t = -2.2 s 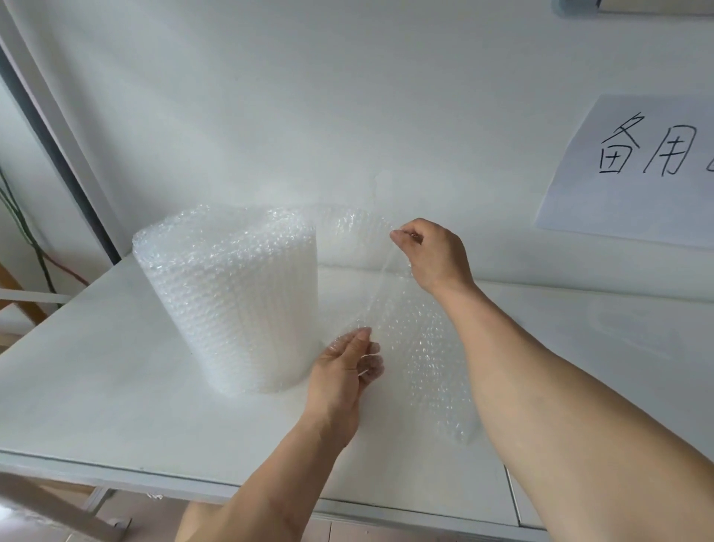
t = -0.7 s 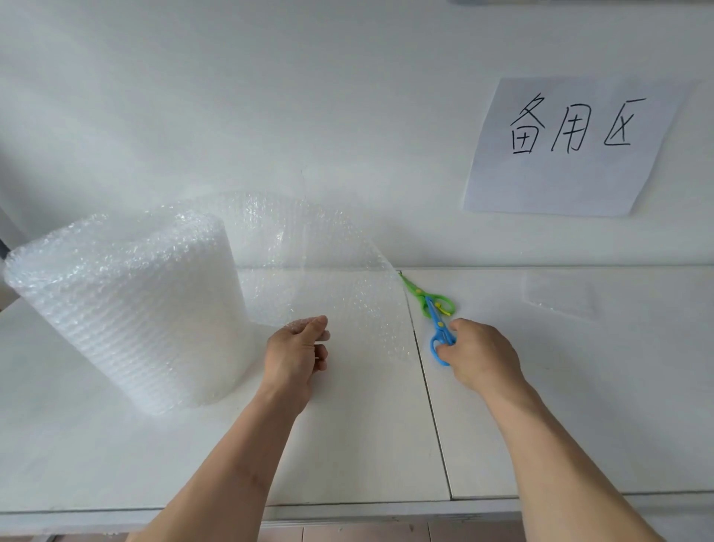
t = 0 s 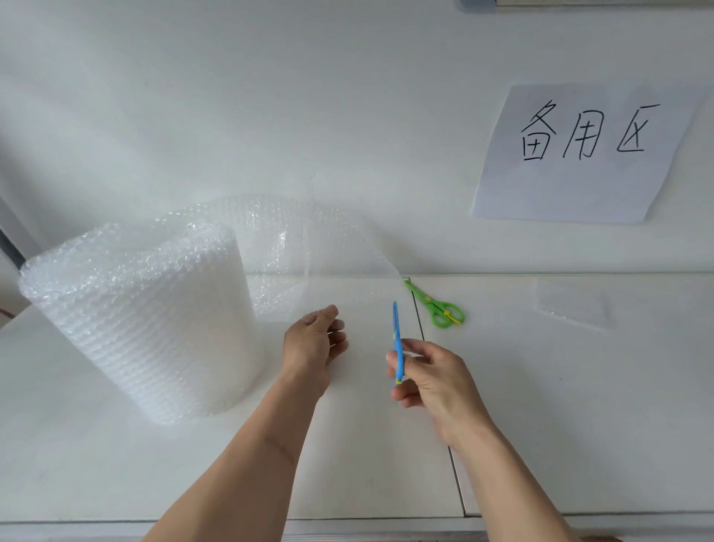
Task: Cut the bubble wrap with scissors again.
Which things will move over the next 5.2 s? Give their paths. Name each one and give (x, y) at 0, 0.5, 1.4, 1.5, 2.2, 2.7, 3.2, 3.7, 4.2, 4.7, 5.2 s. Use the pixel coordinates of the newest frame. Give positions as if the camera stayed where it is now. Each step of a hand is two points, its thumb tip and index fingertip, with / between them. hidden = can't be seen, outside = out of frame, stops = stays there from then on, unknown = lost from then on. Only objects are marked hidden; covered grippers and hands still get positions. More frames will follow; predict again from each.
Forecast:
blue scissors: (398, 346) (375, 356) (365, 345) (365, 345) (366, 341) (366, 338) (362, 335) (361, 337) (361, 334) (359, 330) (355, 325)
left hand: (335, 309)/(338, 313) (344, 294)/(348, 297) (352, 314)/(353, 320) (353, 314)/(353, 321) (353, 318)/(353, 325) (357, 315)/(359, 326) (353, 315)/(355, 330) (353, 316)/(354, 333) (351, 318)/(352, 329) (352, 317)/(358, 337) (347, 315)/(361, 340)
right hand: (388, 353)/(394, 343) (364, 356)/(364, 371) (354, 340)/(351, 358) (355, 342)/(352, 360) (357, 341)/(354, 355) (355, 335)/(353, 354) (355, 327)/(348, 353) (353, 332)/(347, 355) (353, 332)/(354, 356) (349, 324)/(352, 353) (346, 322)/(348, 350)

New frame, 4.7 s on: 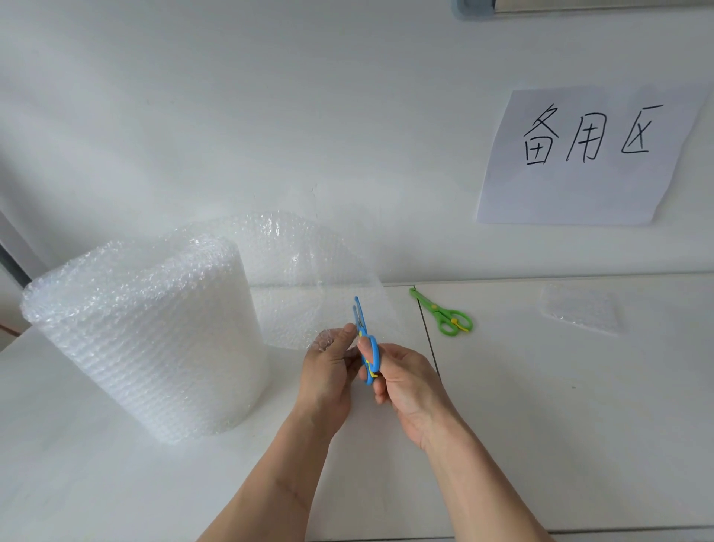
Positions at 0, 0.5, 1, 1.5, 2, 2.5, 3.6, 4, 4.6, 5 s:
blue scissors: (366, 342) (362, 337) (368, 332) (372, 325) (376, 316) (377, 305) (383, 281) (383, 275) (387, 266) (387, 260)
left hand: (358, 328)/(365, 349) (353, 326)/(368, 351) (359, 333)/(372, 356) (360, 333)/(374, 351) (361, 336)/(375, 351) (363, 346)/(372, 362) (369, 352)/(376, 364) (369, 351)/(376, 365) stops
right hand: (356, 337)/(360, 366) (353, 334)/(356, 363) (359, 324)/(359, 352) (361, 319)/(361, 346) (366, 314)/(371, 336) (366, 303)/(368, 324) (374, 277)/(372, 291) (375, 270)/(374, 284) (377, 258)/(376, 273) (378, 253)/(376, 266)

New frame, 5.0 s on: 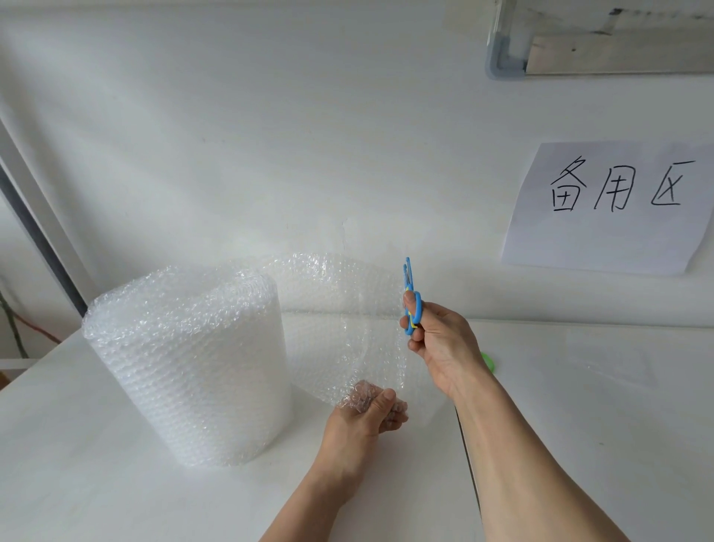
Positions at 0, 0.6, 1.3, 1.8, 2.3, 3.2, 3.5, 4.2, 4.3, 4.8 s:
blue scissors: (412, 297) (415, 294) (416, 299) (418, 304) (417, 306) (415, 317) (418, 301) (416, 316) (418, 323) (488, 380)
left hand: (389, 393)/(394, 407) (388, 393)/(393, 408) (388, 399)/(391, 413) (389, 401)/(390, 417) (389, 407)/(389, 421) (383, 405)/(385, 421) (385, 405)/(385, 423) (382, 400)/(382, 416) (380, 399)/(378, 416) (379, 393)/(376, 409)
right hand: (404, 291)/(401, 303) (409, 288)/(404, 301) (408, 293)/(404, 306) (412, 297)/(406, 310) (414, 297)/(406, 311) (418, 302)/(399, 327) (420, 285)/(402, 310) (405, 319)/(418, 328) (406, 330)/(417, 336) (483, 391)/(503, 399)

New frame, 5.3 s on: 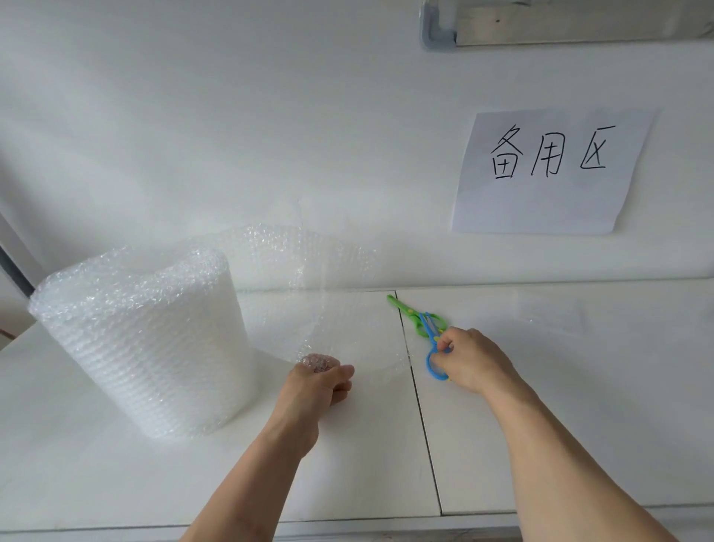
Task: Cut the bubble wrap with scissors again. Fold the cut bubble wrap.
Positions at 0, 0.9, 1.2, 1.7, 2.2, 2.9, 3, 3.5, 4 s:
cut piece of bubble wrap: (374, 352) (365, 376) (371, 373) (372, 408) (377, 415) (374, 419) (377, 420) (379, 426) (380, 413)
left hand: (354, 371)/(344, 373) (325, 360)/(325, 364) (319, 335)/(327, 346) (351, 417)/(344, 395) (347, 368)/(350, 400) (346, 378)/(357, 409) (361, 405)/(355, 428) (370, 428)/(355, 372) (360, 413)/(343, 376)
right hand: (436, 355)/(438, 353) (375, 404)/(384, 366) (387, 386)/(388, 375) (375, 433)/(385, 408) (380, 453)/(385, 402) (406, 402)/(404, 416) (405, 402)/(403, 415) (403, 407)/(411, 434) (406, 386)/(422, 415)

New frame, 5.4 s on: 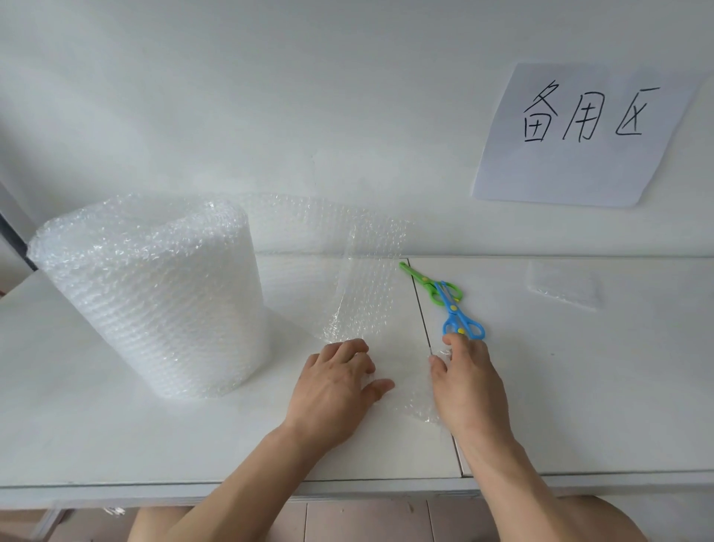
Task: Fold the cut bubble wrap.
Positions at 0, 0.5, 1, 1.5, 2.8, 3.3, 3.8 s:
cut piece of bubble wrap: (406, 386) (394, 390) (386, 398) (387, 397) (467, 348) (598, 290) (588, 266)
left hand: (389, 377)/(373, 365) (388, 382)/(374, 342) (378, 379)/(359, 351) (375, 379)/(360, 340) (403, 344)/(393, 351) (519, 301)/(510, 304) (527, 289)/(519, 290)
right hand: (436, 354)/(447, 336) (408, 394)/(412, 354) (398, 393)/(404, 351) (402, 393)/(414, 350) (487, 353)/(484, 352) (608, 309)/(600, 308) (598, 284)/(598, 282)

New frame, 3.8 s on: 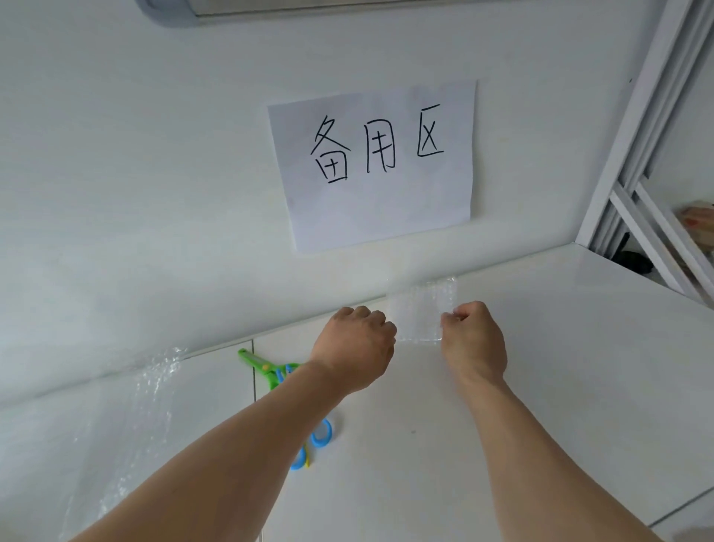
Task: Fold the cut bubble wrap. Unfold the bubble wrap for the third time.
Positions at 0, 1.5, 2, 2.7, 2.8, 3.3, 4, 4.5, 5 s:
blue scissors: (307, 430) (307, 430) (307, 430) (307, 430) (307, 430) (307, 430) (307, 430) (307, 430) (288, 411)
cut piece of bubble wrap: (422, 312) (375, 354) stops
left hand: (382, 344)/(372, 350) (4, 540)/outside (43, 488)/(91, 490) (50, 523)/(36, 532) (45, 508)/(43, 519) outside/(29, 533) (11, 527)/(10, 523) (67, 512)/(96, 497) (111, 479)/(127, 463)
right hand: (453, 316)/(456, 312) (99, 468)/(125, 488) (93, 426)/(113, 460) (32, 336)/(90, 354) (54, 331)/(108, 352) (1, 353)/(76, 363) (74, 342)/(149, 349) (149, 342)/(209, 303) (281, 411)/(309, 397)

